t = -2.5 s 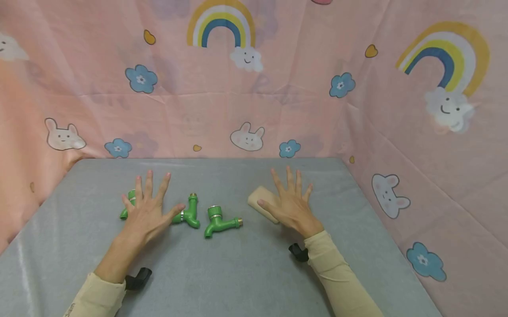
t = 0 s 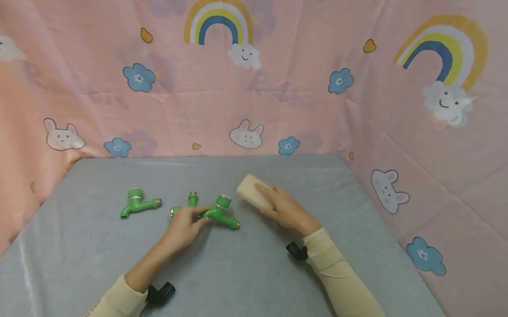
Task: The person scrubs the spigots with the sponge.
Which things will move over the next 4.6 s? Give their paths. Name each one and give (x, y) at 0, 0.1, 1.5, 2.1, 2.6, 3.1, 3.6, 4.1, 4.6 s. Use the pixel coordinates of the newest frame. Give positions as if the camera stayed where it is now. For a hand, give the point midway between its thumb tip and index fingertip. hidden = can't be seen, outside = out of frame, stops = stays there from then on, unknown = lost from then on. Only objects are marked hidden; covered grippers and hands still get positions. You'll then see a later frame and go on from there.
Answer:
beige sponge: (256, 193) (253, 191) (239, 200) (229, 199) (248, 183) (226, 202) (249, 185) (233, 190) (229, 189)
green spigot: (220, 213) (220, 213) (201, 197) (220, 217) (211, 203) (202, 207) (211, 204) (207, 202) (203, 204)
left hand: (218, 212) (218, 212) (198, 196) (211, 202) (208, 200) (214, 203) (209, 200) (203, 194) (203, 194)
right hand: (266, 197) (263, 195) (251, 206) (243, 204) (258, 189) (239, 207) (258, 190) (246, 194) (241, 197)

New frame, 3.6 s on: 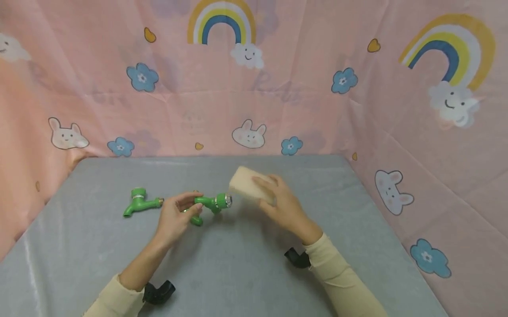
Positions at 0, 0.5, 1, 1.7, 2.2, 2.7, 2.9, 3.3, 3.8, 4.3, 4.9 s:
beige sponge: (252, 185) (236, 190) (232, 189) (222, 198) (228, 196) (224, 197) (226, 195) (240, 190) (239, 188) (248, 179) (249, 183)
green spigot: (214, 203) (210, 202) (206, 204) (205, 217) (199, 200) (214, 219) (216, 218) (209, 194) (210, 201) stops
left hand: (211, 200) (205, 194) (206, 194) (210, 198) (208, 195) (226, 206) (225, 206) (219, 201) (222, 206) stops
right hand: (261, 190) (248, 195) (243, 197) (234, 206) (239, 203) (237, 204) (238, 203) (250, 196) (250, 194) (257, 188) (259, 190)

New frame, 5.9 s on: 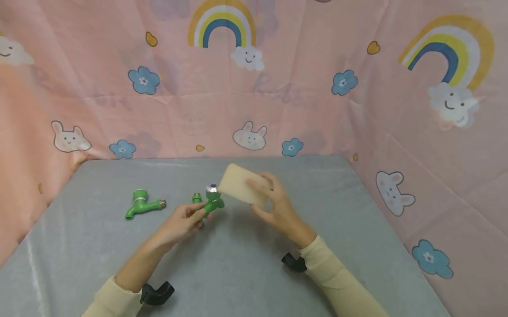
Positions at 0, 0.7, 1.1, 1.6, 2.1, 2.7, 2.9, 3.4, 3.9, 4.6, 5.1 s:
beige sponge: (243, 185) (241, 194) (239, 195) (232, 195) (229, 193) (232, 196) (242, 197) (234, 198) (235, 192) (240, 185) (241, 186)
green spigot: (213, 202) (209, 194) (210, 195) (219, 212) (222, 214) (207, 195) (209, 190) (208, 191) (211, 207) (212, 207) (207, 207)
left hand: (216, 206) (208, 197) (210, 195) (217, 197) (228, 204) (219, 199) (215, 195) (213, 196) (217, 202) (210, 194) (213, 198)
right hand: (255, 194) (252, 201) (251, 200) (247, 198) (240, 200) (244, 202) (252, 201) (246, 200) (248, 200) (253, 191) (253, 193)

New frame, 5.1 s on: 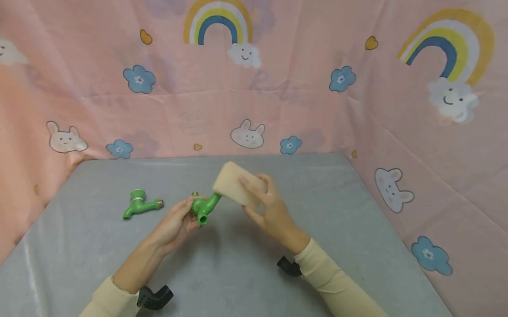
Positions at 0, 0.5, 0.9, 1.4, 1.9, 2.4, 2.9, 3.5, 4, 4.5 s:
beige sponge: (239, 185) (238, 186) (252, 186) (240, 196) (245, 186) (250, 189) (248, 180) (236, 184) (243, 185) (261, 178)
green spigot: (205, 207) (216, 214) (212, 208) (206, 205) (214, 200) (205, 196) (215, 210) (207, 214) (221, 212) (218, 209)
left hand: (210, 197) (216, 199) (210, 196) (215, 205) (214, 207) (207, 197) (214, 199) (215, 202) stops
right hand: (250, 192) (252, 189) (263, 188) (252, 198) (258, 187) (260, 187) (258, 185) (250, 192) (257, 187) (272, 179)

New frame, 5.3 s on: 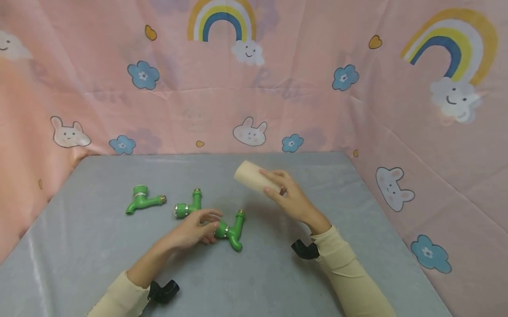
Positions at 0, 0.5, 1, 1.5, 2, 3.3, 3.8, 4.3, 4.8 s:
beige sponge: (257, 179) (255, 181) (253, 184) (246, 187) (226, 201) (243, 191) (238, 197) (236, 191) (251, 195)
green spigot: (191, 206) (191, 206) (191, 208) (195, 197) (199, 203) (211, 194) (207, 204) (202, 203) (208, 202)
left hand: (229, 218) (201, 193) (193, 206) (196, 196) (211, 197) (208, 193) (215, 199) (214, 204) (214, 205)
right hand: (269, 180) (267, 182) (264, 185) (257, 189) (238, 208) (252, 197) (251, 199) (250, 194) (260, 192)

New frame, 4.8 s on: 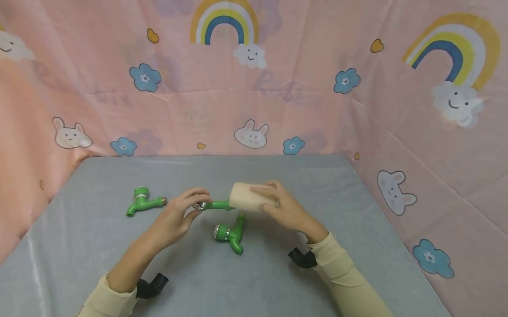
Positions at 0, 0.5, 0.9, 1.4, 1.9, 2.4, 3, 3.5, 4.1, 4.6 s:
beige sponge: (252, 197) (241, 196) (245, 185) (245, 184) (233, 191) (244, 187) (228, 194) (233, 192) (243, 188) (247, 179)
green spigot: (214, 205) (216, 206) (207, 197) (206, 204) (200, 202) (202, 194) (205, 210) (207, 199) (202, 189) (204, 193)
left hand: (215, 207) (214, 204) (205, 191) (209, 193) (207, 190) (209, 193) (218, 200) (218, 202) (206, 195) (209, 195)
right hand: (262, 195) (253, 193) (258, 186) (255, 190) (247, 196) (253, 192) (242, 200) (244, 199) (254, 193) (259, 185)

